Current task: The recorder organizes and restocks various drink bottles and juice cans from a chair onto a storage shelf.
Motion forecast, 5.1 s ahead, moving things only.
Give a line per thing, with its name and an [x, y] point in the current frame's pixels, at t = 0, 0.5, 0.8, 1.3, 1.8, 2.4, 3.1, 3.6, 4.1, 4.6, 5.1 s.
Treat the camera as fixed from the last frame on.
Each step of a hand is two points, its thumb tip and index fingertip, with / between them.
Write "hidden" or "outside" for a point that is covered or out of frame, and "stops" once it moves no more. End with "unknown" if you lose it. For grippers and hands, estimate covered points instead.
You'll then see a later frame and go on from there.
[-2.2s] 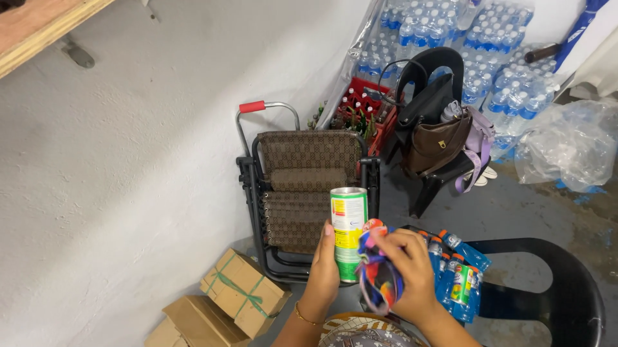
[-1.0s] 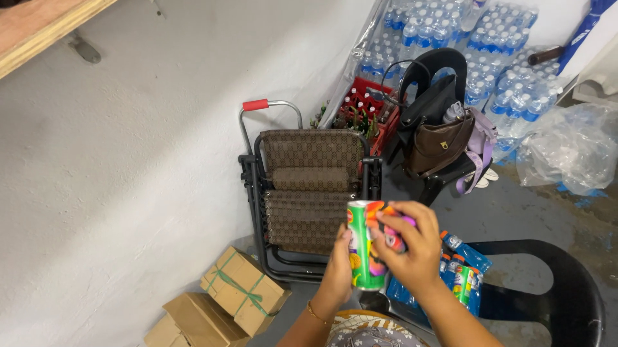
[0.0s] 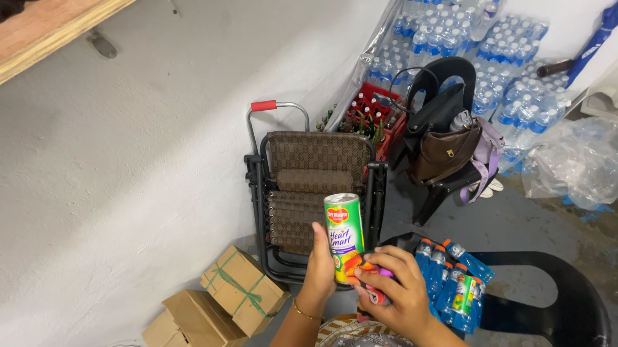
green Del Monte juice can: [345, 238] [358, 252] [355, 247] [355, 250] [362, 256] [351, 273] [375, 283] [354, 262] [343, 250] [337, 243] [344, 245]
multicolored cloth: [372, 280] [383, 261] [378, 261] [377, 232] [413, 224] [404, 230] [384, 225] [380, 240] [352, 250] [352, 270] [359, 267]
left hand: [317, 225]/[347, 221] [345, 230]/[356, 225] [332, 225]/[346, 227] [337, 228]/[358, 220] [351, 237]/[359, 226] [345, 266]/[359, 240] [385, 297]/[378, 261] [336, 237]/[358, 234] [323, 232]/[348, 229] [319, 227]/[330, 227] [328, 229]/[339, 224]
right hand: [358, 283]/[362, 269] [370, 261]/[376, 247] [365, 267]/[370, 253] [360, 264]/[385, 203] [408, 228]/[416, 217] [436, 221]/[417, 215] [413, 243]/[389, 238] [390, 245]/[395, 226] [361, 273]/[343, 248] [355, 293]/[348, 275] [365, 278]/[359, 260]

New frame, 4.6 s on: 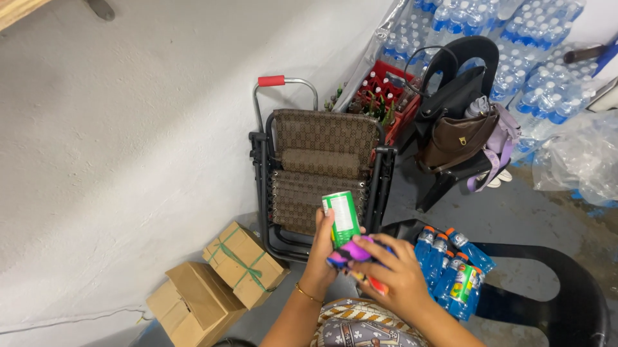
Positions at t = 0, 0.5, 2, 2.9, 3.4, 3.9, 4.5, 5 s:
green Del Monte juice can: [345, 229] [352, 232] [344, 235] [308, 217] [13, 132] outside outside outside
multicolored cloth: [359, 258] [366, 255] [372, 258] [357, 262] [334, 256] outside outside outside
left hand: [327, 212]/[338, 213] [337, 215]/[348, 211] [330, 213]/[340, 205] [316, 216]/[280, 190] [51, 140]/outside outside outside outside
right hand: [361, 281]/[355, 263] [372, 267]/[367, 249] [372, 270]/[366, 255] [355, 272]/[347, 252] [337, 258]/[328, 243] outside outside outside

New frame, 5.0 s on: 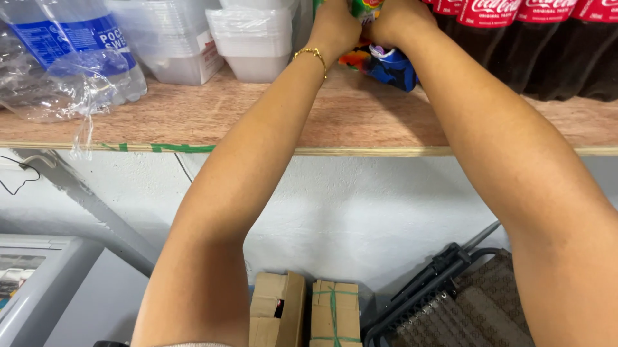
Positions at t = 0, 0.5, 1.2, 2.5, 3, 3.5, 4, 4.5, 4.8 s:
green Del Monte juice can: [365, 12] [358, 17] [351, 23] hidden hidden hidden hidden hidden hidden
multicolored cloth: [380, 66] [377, 54] [377, 58] [532, 191] outside outside outside outside outside
left hand: [353, 19]/[350, 7] [343, 18]/[342, 19] [342, 29]/[342, 30] [549, 92]/[534, 88] outside outside outside outside outside
right hand: [358, 39]/[388, 11] [361, 30]/[385, 18] [359, 28]/[383, 20] [499, 144]/[502, 117] outside outside outside outside outside

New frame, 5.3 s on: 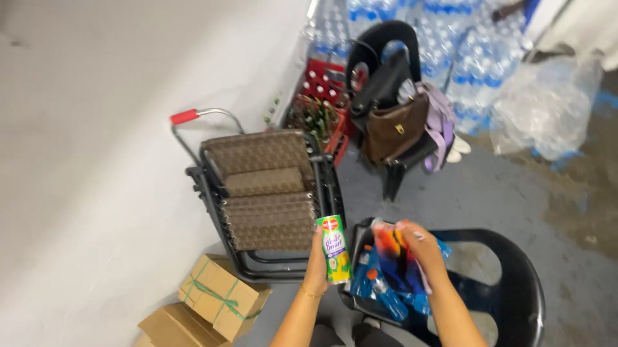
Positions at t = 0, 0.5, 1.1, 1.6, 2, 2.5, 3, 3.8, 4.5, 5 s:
green Del Monte juice can: [333, 249] [252, 330] outside outside outside outside outside outside outside outside
multicolored cloth: [398, 254] [316, 310] outside outside [261, 327] outside outside outside [250, 335] outside
left hand: [319, 228]/[339, 232] [273, 264]/[293, 252] [216, 319]/[235, 284] [214, 320]/[237, 290] [237, 328]/[245, 303] [210, 320]/[224, 291] [196, 312]/[211, 290] [183, 314]/[220, 296] [229, 336]/[248, 299] [188, 313]/[204, 301]
right hand: [397, 232]/[389, 231] [311, 324]/[305, 310] outside outside [257, 338]/[251, 316] outside/[230, 344] outside outside [246, 340]/[244, 317] outside

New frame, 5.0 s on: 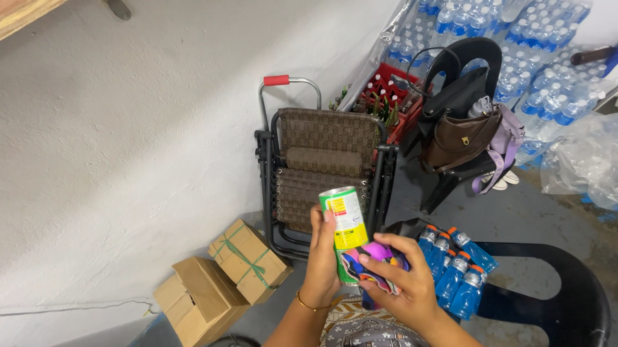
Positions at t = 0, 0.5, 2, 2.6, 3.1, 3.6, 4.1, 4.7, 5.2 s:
green Del Monte juice can: [347, 235] [366, 248] [376, 258] [347, 242] [355, 254] [355, 252] [364, 257] [378, 277] [366, 267]
multicolored cloth: [375, 270] [424, 226] [417, 210] [401, 204] [418, 215] [410, 217] [409, 227] [403, 216] [418, 229]
left hand: [327, 212]/[336, 208] [349, 222]/[364, 216] [366, 231]/[378, 221] [328, 207]/[362, 211] [336, 224]/[371, 230] [336, 219]/[370, 224] [355, 231]/[375, 230] [383, 264]/[391, 252] [359, 231]/[383, 240]
right hand: [364, 281]/[365, 256] [441, 208]/[441, 192] [421, 218]/[431, 189] [456, 249]/[410, 199] [418, 213]/[428, 195] [430, 209]/[431, 193] [440, 209]/[420, 199] [410, 224]/[400, 209] [410, 217]/[431, 201]

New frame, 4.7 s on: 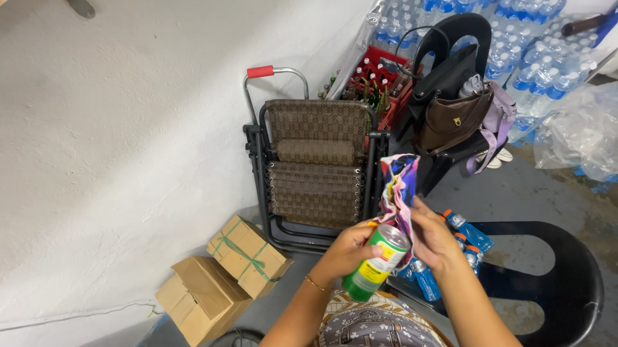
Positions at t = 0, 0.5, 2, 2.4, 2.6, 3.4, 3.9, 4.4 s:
green Del Monte juice can: [377, 263] [365, 254] [355, 220] [356, 224] [356, 223] [367, 226] [357, 222] [358, 227]
multicolored cloth: [399, 200] [414, 212] [366, 239] [375, 225] [376, 239] [381, 236] [372, 247] [375, 223]
left hand: [381, 250]/[389, 237] [355, 219]/[381, 226] [332, 198]/[352, 199] [339, 201]/[350, 198] [340, 201]/[348, 198] [359, 205]/[359, 201] [347, 201]/[349, 198] [354, 208]/[351, 202]
right hand: [406, 207]/[395, 193] [405, 201]/[425, 182] [368, 264]/[363, 237] [376, 248]/[364, 220] [361, 261]/[369, 236] [373, 243]/[388, 213] [370, 260]/[368, 243] [374, 238]/[379, 200]

